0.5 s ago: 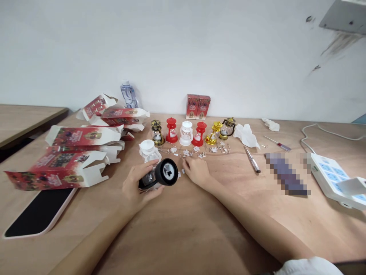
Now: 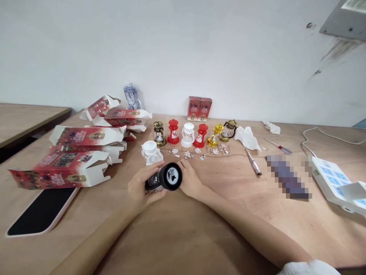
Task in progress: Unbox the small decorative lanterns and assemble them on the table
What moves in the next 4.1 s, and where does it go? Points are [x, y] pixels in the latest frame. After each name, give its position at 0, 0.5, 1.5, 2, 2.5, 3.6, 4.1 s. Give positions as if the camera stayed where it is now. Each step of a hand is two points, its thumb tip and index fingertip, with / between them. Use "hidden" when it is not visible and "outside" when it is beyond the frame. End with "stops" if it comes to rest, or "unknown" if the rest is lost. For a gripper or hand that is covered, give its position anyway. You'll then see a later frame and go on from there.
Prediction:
black lantern: [164, 178] [168, 175] [186, 166] [185, 169] [177, 184] stops
bent wire lantern handle: hidden hidden [163, 171] [162, 170] [161, 183] [162, 186] [161, 182]
left hand: [166, 186]/[162, 170] [169, 182]/[166, 168] [164, 177]/[166, 178] [157, 173]/[152, 184] [163, 170]/[151, 187] [163, 173]/[149, 191] [163, 171]/[152, 188]
right hand: [175, 171]/[172, 173] [186, 166]/[179, 160] [195, 168]/[198, 160] [196, 166]/[196, 163] [187, 167]/[182, 172] stops

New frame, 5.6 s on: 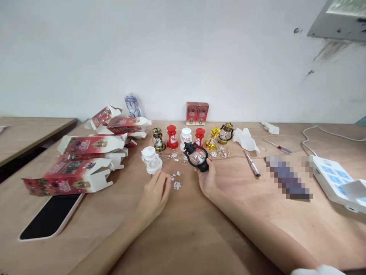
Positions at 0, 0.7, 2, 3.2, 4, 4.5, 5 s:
black lantern: [196, 157] [194, 154] [195, 150] [179, 161] [177, 163] stops
red printed lantern box: [192, 113] [192, 113] [192, 113] [192, 113] [190, 114] [191, 115] [195, 168]
left hand: [168, 178]/[169, 186] [185, 187]/[179, 188] [182, 185]/[179, 182] [180, 189]/[178, 185] [181, 188]/[182, 188] [179, 189]/[182, 190] [181, 200]/[163, 172]
right hand: [208, 158]/[206, 160] [206, 152]/[200, 154] [202, 154]/[201, 156] [176, 170]/[181, 160] [193, 109]/[190, 96] [188, 120]/[192, 107] [214, 171]/[214, 150]

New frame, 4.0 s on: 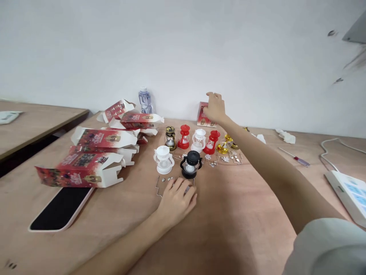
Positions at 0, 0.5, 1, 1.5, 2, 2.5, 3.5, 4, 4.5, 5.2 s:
red printed lantern box: [203, 114] [203, 115] [211, 173] [189, 186] [190, 187] [197, 204] [188, 187] [182, 176] [190, 166] [197, 169]
left hand: [193, 192]/[194, 192] [192, 193]/[195, 194] [198, 207]/[181, 175] [185, 192]/[174, 169] [185, 194]/[173, 171] [190, 219]/[187, 197] unknown
right hand: [208, 109]/[206, 96] [201, 120]/[206, 107] [238, 180]/[236, 156] [228, 185]/[220, 173] [217, 190]/[215, 198] [213, 192]/[211, 192] [238, 163]/[235, 166] [184, 217]/[185, 180] [187, 188]/[182, 173] [185, 196]/[178, 180]

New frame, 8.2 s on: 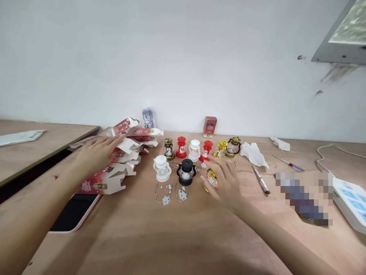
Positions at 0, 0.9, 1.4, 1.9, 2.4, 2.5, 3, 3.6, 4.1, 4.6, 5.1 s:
red printed lantern box: [106, 143] [115, 137] stops
gold lantern: [211, 180] [202, 208] [191, 193] [190, 202] [188, 197] [187, 198] [171, 196] [173, 197] [181, 201] [183, 206] [180, 198]
bent wire lantern handle: hidden hidden hidden [209, 194] [207, 196] [205, 197] [205, 185] [203, 190] stops
small white battery cover: hidden hidden hidden hidden hidden hidden [165, 204] [174, 199] [185, 204] [186, 202] [186, 199]
right hand: [204, 180]/[203, 165] [204, 212]/[208, 192] [205, 200]/[202, 202] [202, 187]/[205, 194] [206, 184]/[208, 193] [206, 185]/[208, 193] [213, 185]/[210, 185] [207, 196]/[205, 197] [201, 203]/[198, 203] [198, 210]/[193, 215] [205, 192]/[204, 195]

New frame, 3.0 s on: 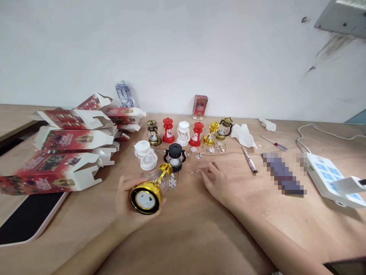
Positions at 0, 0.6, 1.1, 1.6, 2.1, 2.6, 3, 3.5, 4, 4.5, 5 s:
gold lantern: [152, 191] [156, 191] [167, 194] [169, 199] [166, 190] [169, 199] [168, 200] [168, 202] [169, 202] [166, 193] [169, 195]
small white battery cover: [145, 200] [158, 192] [172, 195] [173, 192] [173, 190] hidden hidden hidden hidden [196, 172] [195, 173]
left hand: [161, 192]/[148, 182] [166, 191]/[157, 179] [169, 195]/[169, 183] [169, 198]/[176, 189] [165, 192]/[168, 179] [170, 199]/[176, 191] [172, 200]/[176, 191] [171, 203]/[175, 193] [172, 201]/[177, 193] [169, 194]/[170, 182] [173, 198]/[175, 184]
right hand: [203, 170]/[199, 170] [196, 182]/[194, 183] [190, 191]/[187, 192] [186, 199]/[181, 205] [195, 178]/[193, 180] [184, 201]/[180, 200] [184, 201]/[182, 202] [181, 206]/[179, 204] [185, 203]/[181, 204] [200, 168]/[200, 172] [185, 198]/[182, 200]

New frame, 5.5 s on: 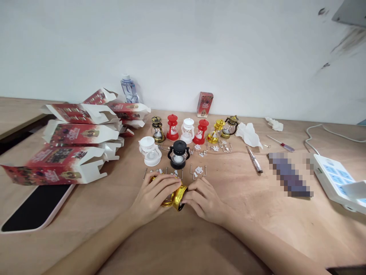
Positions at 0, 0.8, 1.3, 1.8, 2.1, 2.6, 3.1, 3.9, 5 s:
gold lantern: [172, 196] [172, 194] [172, 192] [170, 188] [173, 195] [165, 185] [165, 186] [165, 184] [166, 188]
left hand: [176, 195]/[181, 186] [177, 197]/[181, 184] [177, 196]/[177, 181] [172, 191]/[179, 185] [178, 203]/[186, 205] [168, 186]/[178, 185] [167, 187]/[178, 186] stops
right hand: [186, 197]/[185, 201] [186, 198]/[184, 198] [194, 196]/[193, 199] [180, 198]/[177, 205] [180, 199]/[176, 207] [197, 163]/[203, 170] [193, 164]/[198, 170] [190, 161]/[192, 169] [188, 166]/[185, 168]

